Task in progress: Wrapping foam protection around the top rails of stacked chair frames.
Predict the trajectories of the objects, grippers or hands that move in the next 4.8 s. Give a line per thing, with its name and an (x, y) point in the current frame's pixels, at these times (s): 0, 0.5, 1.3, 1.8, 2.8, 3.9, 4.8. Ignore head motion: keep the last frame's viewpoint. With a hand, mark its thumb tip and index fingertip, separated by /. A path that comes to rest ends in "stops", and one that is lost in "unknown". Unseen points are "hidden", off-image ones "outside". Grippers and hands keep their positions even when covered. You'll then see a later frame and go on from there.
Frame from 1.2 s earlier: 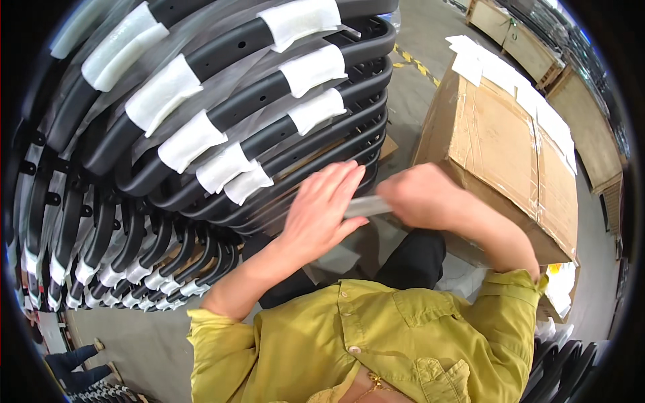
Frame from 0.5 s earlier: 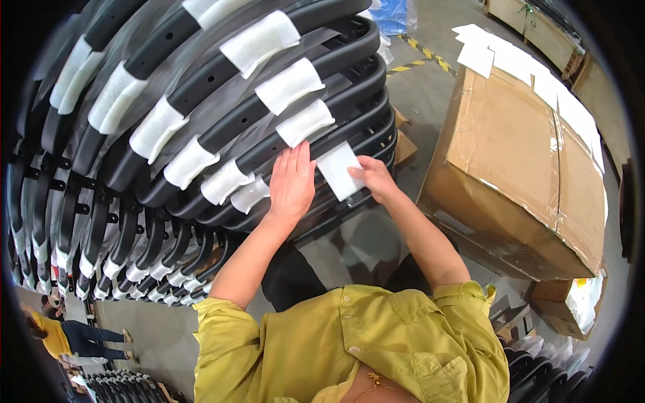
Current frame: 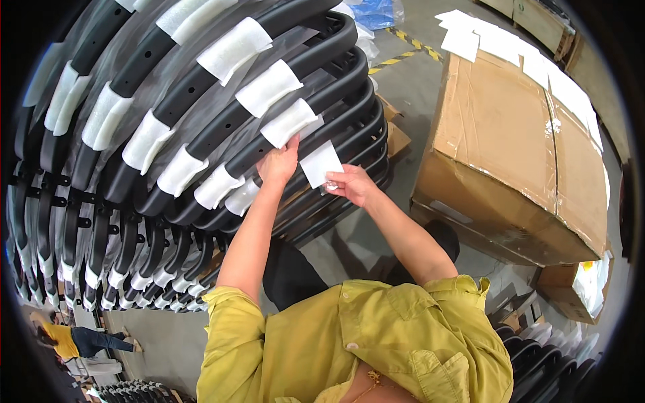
white foam sheet: (321, 164) (320, 147) (320, 139) (316, 135) (313, 142) stops
white foam sheet: hidden hidden hidden hidden hidden (600, 142) (606, 129)
left hand: (295, 136)/(283, 136) (306, 158)/(302, 148) (314, 149)/(306, 134) (317, 150)/(312, 136) (305, 152)/(305, 141) (388, 105)/(385, 100) (393, 116)/(383, 98)
right hand: (328, 173)/(326, 171) (332, 164)/(331, 168) (321, 155)/(324, 166) (324, 137)/(324, 151) (342, 148)/(335, 164) (582, 247)/(582, 265) (615, 153)/(615, 152)

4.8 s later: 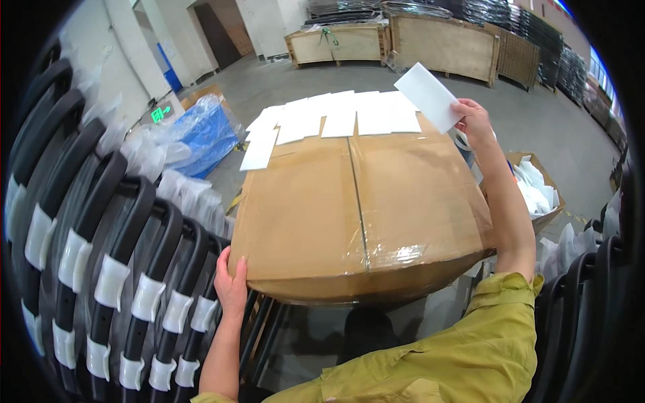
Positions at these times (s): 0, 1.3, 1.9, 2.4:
large taped cardboard box: (358, 212) (267, 312) stops
white foam sheet: (429, 98) (250, 361) (244, 365) (234, 366)
left hand: (242, 260)/(229, 248) (208, 364)/(200, 357) (210, 364)/(208, 364) (208, 371)/(206, 370)
right hand: (453, 104)/(453, 102) (246, 360)/(243, 357) (245, 375)/(245, 370) (240, 373)/(244, 373)

